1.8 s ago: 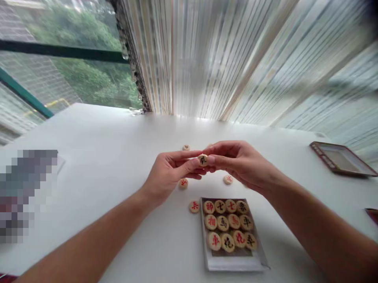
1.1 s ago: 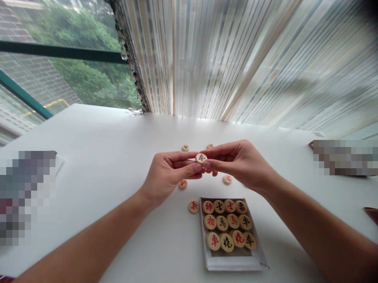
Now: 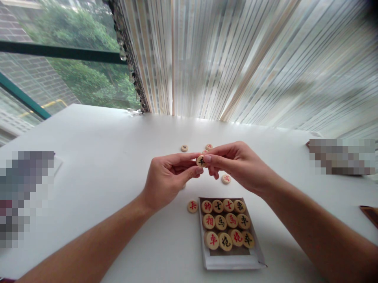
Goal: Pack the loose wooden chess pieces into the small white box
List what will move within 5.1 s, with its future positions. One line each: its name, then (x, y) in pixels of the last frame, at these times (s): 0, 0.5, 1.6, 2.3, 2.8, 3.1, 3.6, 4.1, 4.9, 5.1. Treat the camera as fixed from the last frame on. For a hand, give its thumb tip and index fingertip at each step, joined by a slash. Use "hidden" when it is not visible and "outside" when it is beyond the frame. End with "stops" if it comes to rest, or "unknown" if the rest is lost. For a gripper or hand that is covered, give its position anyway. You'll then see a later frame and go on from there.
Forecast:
left hand: (210, 171)/(204, 154) (206, 169)/(205, 154) (207, 172)/(203, 157) (205, 167)/(199, 152) (204, 170)/(203, 153) (207, 173)/(206, 158) (207, 175)/(204, 159) (209, 175)/(205, 161) stops
right hand: (200, 160)/(199, 167) (195, 170)/(200, 167) (200, 174)/(199, 161) (200, 173)/(196, 152) (199, 172)/(195, 161) (199, 160)/(201, 174) (200, 157)/(207, 178) (193, 177)/(210, 180) (198, 171)/(210, 180) (195, 174)/(208, 180)

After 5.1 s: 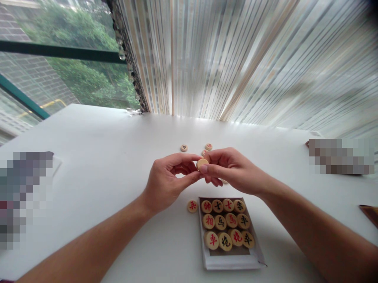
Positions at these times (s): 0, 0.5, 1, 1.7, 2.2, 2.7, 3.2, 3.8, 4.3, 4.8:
round wooden chess piece with black character: (203, 165) (202, 166) (211, 175) (234, 219) (255, 230) (256, 240) (252, 241) stops
left hand: (208, 175)/(206, 162) (210, 177)/(205, 162) (212, 182)/(210, 174) (228, 227)/(230, 223) (226, 219)/(231, 213) (225, 217)/(229, 211) (225, 217)/(228, 211) (224, 216)/(227, 211) (213, 195)/(218, 194) (187, 160)/(190, 159)
right hand: (194, 174)/(207, 180) (198, 174)/(207, 182) (206, 191)/(210, 189) (231, 231)/(225, 222) (255, 232)/(250, 220) (258, 246)/(252, 239) (252, 246)/(250, 240) (251, 244)/(249, 238) (275, 213)/(276, 210) (245, 152)/(244, 155)

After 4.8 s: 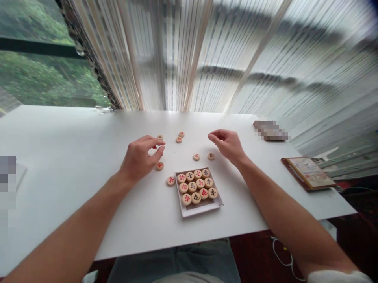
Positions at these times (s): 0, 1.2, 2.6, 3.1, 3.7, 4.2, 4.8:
round wooden chess piece with red character: (159, 166) (161, 165) (185, 163) (192, 163) (193, 163) (193, 164) (192, 160)
left hand: (162, 146)/(165, 145) (162, 169)/(164, 169) (195, 167)/(187, 161) (197, 166)/(195, 162) (196, 166)/(195, 163) (198, 168)/(196, 163) (194, 164)/(194, 154)
right hand: (208, 135)/(209, 138) (213, 141)/(213, 144) (197, 167)/(194, 163) (192, 168)/(190, 169) (192, 167)/(191, 164) (191, 169)/(192, 165) (196, 166)/(192, 160)

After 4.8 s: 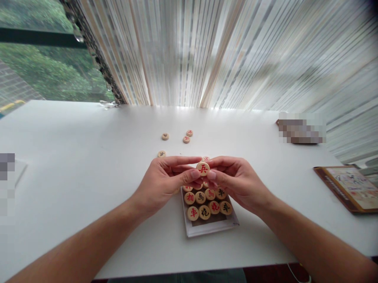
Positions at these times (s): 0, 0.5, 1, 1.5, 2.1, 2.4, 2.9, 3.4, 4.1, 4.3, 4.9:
round wooden chess piece with red character: (203, 168) (203, 169) (202, 169) (203, 172) (203, 171) (202, 169) (203, 170) (206, 177) (204, 172) (204, 172) (208, 177)
left hand: (205, 173)/(205, 159) (209, 183)/(209, 160) (209, 184)/(206, 163) (208, 180)/(205, 167) (209, 186)/(206, 161) (209, 181)/(207, 162) (211, 183)/(206, 165) (206, 188)/(208, 173) (206, 183)/(207, 168) (205, 182)/(207, 168) (204, 186)/(209, 175)
right hand: (207, 176)/(202, 166) (205, 175)/(203, 166) (204, 180)/(205, 168) (203, 179)/(204, 172) (205, 174)/(204, 168) (205, 173)/(201, 166) (204, 180)/(203, 167) (200, 191)/(204, 177) (204, 175)/(196, 171) (200, 187)/(195, 168) (198, 188)/(200, 180)

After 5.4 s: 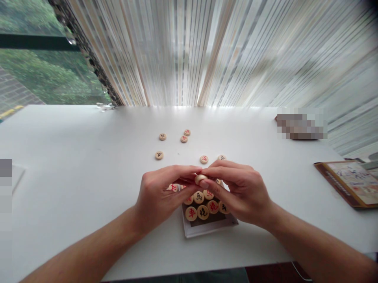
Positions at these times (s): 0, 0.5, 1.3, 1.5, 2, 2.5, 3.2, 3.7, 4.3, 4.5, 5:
left hand: (200, 186)/(202, 173) (200, 184)/(201, 175) (199, 179)/(199, 172) (200, 181)/(200, 174) (202, 188)/(205, 171) (204, 192)/(210, 182) (206, 193)/(209, 178) (205, 191)/(206, 175) (200, 183)/(201, 176) (196, 180)/(201, 178) (196, 184)/(202, 185)
right hand: (202, 181)/(190, 180) (202, 180)/(191, 167) (201, 182)/(194, 170) (200, 183)/(196, 175) (196, 197)/(198, 183) (195, 190)/(205, 192) (198, 194)/(205, 189) (198, 199)/(204, 187) (200, 189)/(199, 179) (199, 191)/(197, 176) (201, 189)/(199, 184)

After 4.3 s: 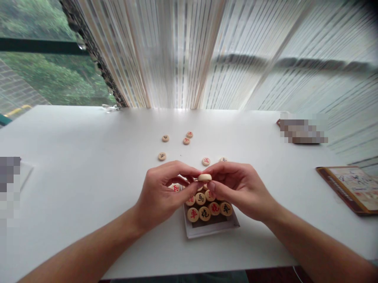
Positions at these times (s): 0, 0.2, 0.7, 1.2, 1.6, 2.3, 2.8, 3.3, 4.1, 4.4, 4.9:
round wooden chess piece with red character: (205, 178) (204, 179) (205, 184) (203, 197) (201, 226) (193, 232) (193, 229) (192, 229) (195, 231) stops
left hand: (202, 185)/(204, 177) (199, 181)/(203, 179) (198, 185)/(204, 186) (185, 174)/(198, 175) (185, 173)/(198, 174) (187, 172)/(199, 173) (187, 172)/(199, 173) (187, 173)/(200, 175) (185, 171)/(200, 172) (184, 171)/(199, 174) (187, 172)/(201, 176)
right hand: (203, 190)/(201, 180) (202, 192)/(200, 177) (203, 190)/(201, 185) (204, 203)/(200, 197) (208, 234)/(200, 229) (199, 234)/(199, 243) (198, 233)/(204, 243) (194, 228)/(196, 236) (197, 228)/(198, 236) (200, 229)/(201, 236) (200, 231)/(196, 237)

